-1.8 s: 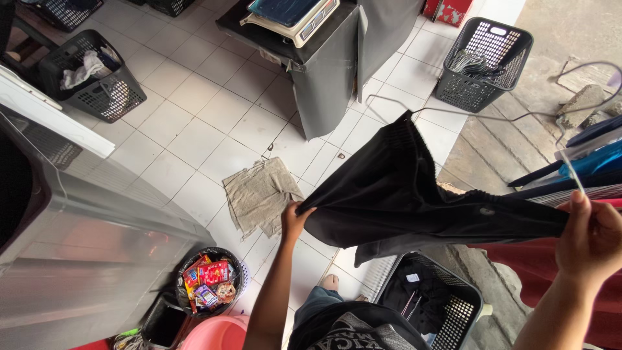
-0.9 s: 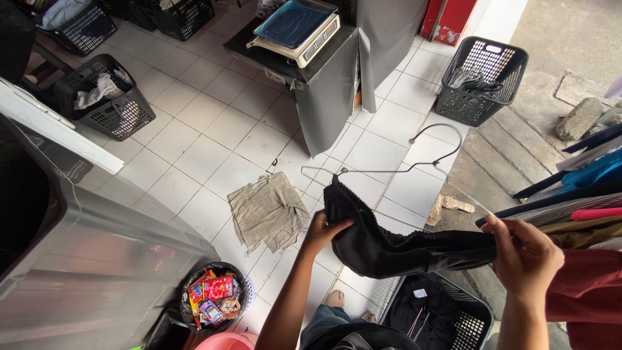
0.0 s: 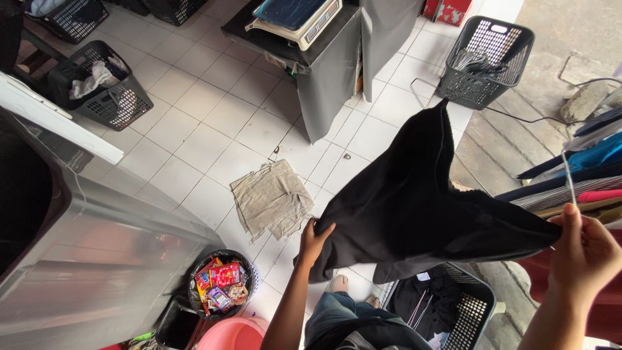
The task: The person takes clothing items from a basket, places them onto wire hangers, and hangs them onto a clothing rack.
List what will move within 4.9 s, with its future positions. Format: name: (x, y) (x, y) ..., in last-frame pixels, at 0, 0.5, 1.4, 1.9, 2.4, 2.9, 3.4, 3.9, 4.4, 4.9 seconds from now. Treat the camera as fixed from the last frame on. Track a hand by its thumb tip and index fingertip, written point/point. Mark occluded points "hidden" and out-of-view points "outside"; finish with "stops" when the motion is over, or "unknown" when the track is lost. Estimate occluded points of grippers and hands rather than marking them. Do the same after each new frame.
black shorts: (418, 209) (357, 195) (363, 180) (427, 247) (571, 330) outside outside stops
wire hanger: (539, 122) (417, 138) (442, 126) (516, 268) outside outside outside stops
left hand: (334, 225)/(324, 221) (328, 214)/(322, 218) (319, 230)/(313, 213) (373, 228)/(381, 212) (482, 288)/(499, 286) (573, 274)/(608, 277) (574, 273)/(611, 280) (513, 302)/(544, 291) (403, 303)/(418, 291) (378, 284)/(390, 276)
right hand: (570, 219)/(555, 223) (453, 214)/(446, 218) (453, 215)/(441, 223) (454, 323)/(437, 326) outside (606, 308)/(583, 304) (592, 314)/(604, 321) outside outside/(446, 348) (383, 300)/(398, 298)

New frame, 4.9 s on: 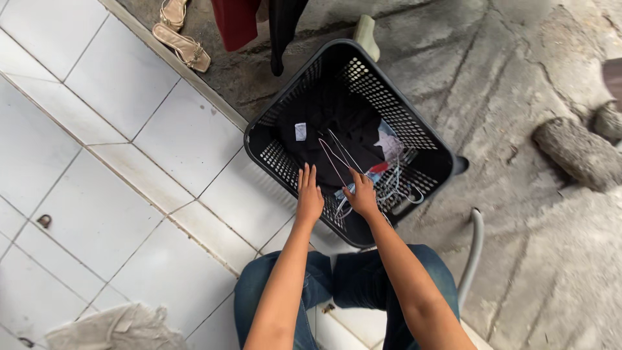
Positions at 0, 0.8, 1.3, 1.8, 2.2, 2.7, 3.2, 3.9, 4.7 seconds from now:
small dark garment: (330, 126) (324, 145) (270, 274) outside outside outside outside outside outside
bunch of wire hangers: (364, 183) (359, 216) hidden hidden hidden hidden hidden hidden hidden
left hand: (318, 187)/(313, 165) (274, 153)/(286, 153) (211, 300)/(217, 255) unknown
right hand: (342, 190)/(350, 165) (364, 210)/(380, 187) (337, 266)/(359, 219) unknown

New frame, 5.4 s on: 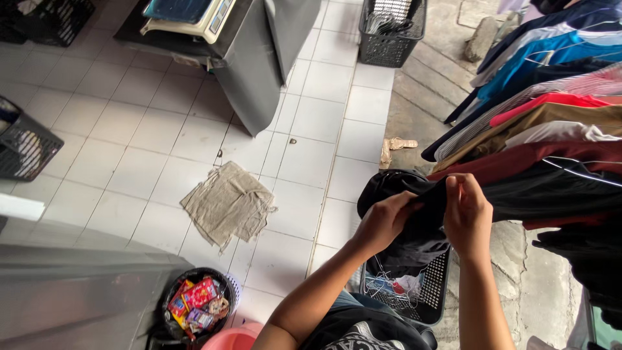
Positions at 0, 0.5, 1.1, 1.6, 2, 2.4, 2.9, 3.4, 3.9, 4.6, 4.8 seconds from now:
small dark garment: (413, 214) (356, 210) (330, 202) (335, 200) (381, 199) (393, 206) (405, 202) (417, 218) (449, 208) (416, 214) (410, 222)
left hand: (417, 209)/(416, 194) (344, 191)/(351, 186) (315, 175)/(324, 172) (322, 173)/(326, 166) (381, 195)/(371, 169) (368, 173)/(379, 166) (392, 181)/(406, 177) (432, 198)/(437, 189) (428, 182)/(435, 185) (409, 191)/(418, 194) (406, 197)/(399, 182)
right hand: (447, 180)/(443, 183) (383, 205)/(387, 198) (335, 197)/(335, 188) (360, 190)/(359, 186) (400, 160)/(400, 158) (400, 185)/(412, 165) (427, 189)/(425, 178) (438, 200)/(441, 200) (487, 225)/(490, 223) (452, 219)/(448, 216) (454, 220)/(450, 217)

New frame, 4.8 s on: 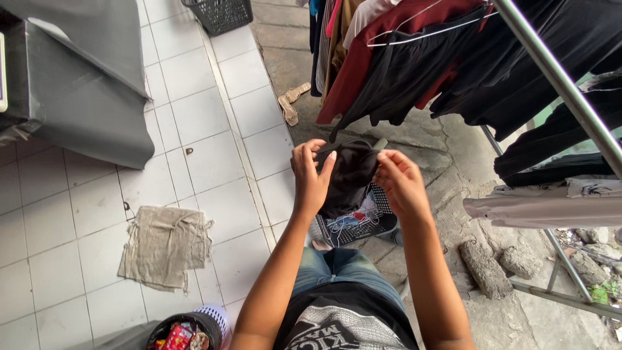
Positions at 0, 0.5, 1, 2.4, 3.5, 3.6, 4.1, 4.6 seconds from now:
small dark garment: (348, 177) (364, 182) (347, 189) (341, 170) (356, 171) (359, 173) (346, 181) (352, 185)
left hand: (333, 156)/(321, 145) (340, 162)/(351, 164) (339, 164)/(349, 168) (338, 155)/(334, 144) (347, 149)/(339, 140) (358, 161)/(351, 156) (324, 155)/(331, 161) (345, 181)/(340, 177)
right hand: (384, 154)/(381, 154) (391, 157)/(393, 154) (357, 183)/(354, 176) (372, 150)/(367, 147) (393, 154)/(396, 154) (379, 159)/(380, 159) (372, 154)/(363, 160) (365, 163)/(369, 165)

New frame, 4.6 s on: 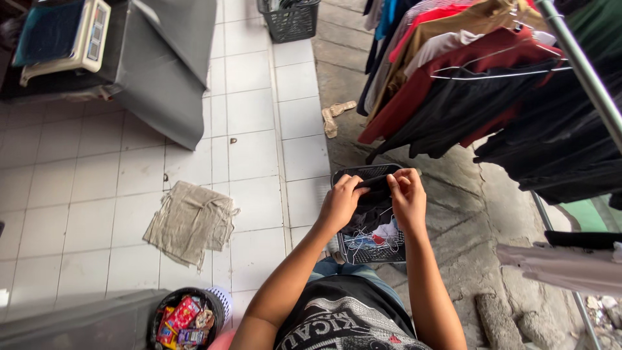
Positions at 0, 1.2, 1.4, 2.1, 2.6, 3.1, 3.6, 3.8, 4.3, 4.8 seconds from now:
small dark garment: (373, 194) (354, 190) (372, 174) (368, 175) (353, 187) (360, 184) (373, 189) (363, 199) (347, 197) (351, 186)
left hand: (366, 190)/(362, 185) (353, 170)/(361, 163) (374, 164)/(378, 148) (367, 174)/(371, 163) (316, 169)/(329, 188) (358, 178)/(366, 175) (336, 183)/(342, 175) (356, 171)/(363, 157) (326, 160)/(305, 142) (331, 188)/(332, 189)
right hand: (389, 175)/(393, 177) (372, 175)/(371, 159) (375, 166)/(376, 141) (401, 199)/(421, 146) (381, 202)/(372, 185) (360, 213)/(376, 163) (406, 175)/(409, 152) (397, 176)/(413, 151) (372, 191)/(367, 181) (368, 162)/(359, 161)

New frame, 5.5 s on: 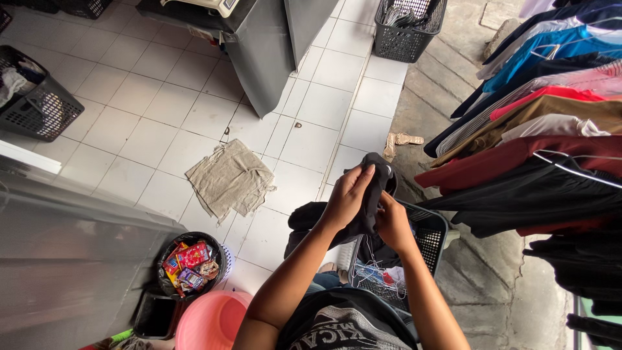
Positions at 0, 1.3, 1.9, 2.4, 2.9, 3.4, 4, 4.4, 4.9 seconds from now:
small dark garment: (364, 202) (400, 199) (379, 196) (395, 187) (396, 195) (390, 203) (377, 195) (389, 192) (375, 199)
left hand: (372, 169)/(375, 182) (373, 172)/(386, 173) (376, 166)/(388, 169) (386, 190)/(381, 183) (378, 169)/(383, 161) (386, 174)/(390, 180) (385, 164)/(394, 173) (386, 162)/(380, 161) (377, 167)/(383, 174)
right hand: (378, 210)/(370, 189) (445, 176)/(454, 176) (400, 193)/(406, 183) (408, 184)/(411, 179) (443, 196)/(443, 194) (427, 184)/(419, 188) (385, 210)/(391, 197) (421, 187)/(427, 187) (383, 198)/(386, 201)

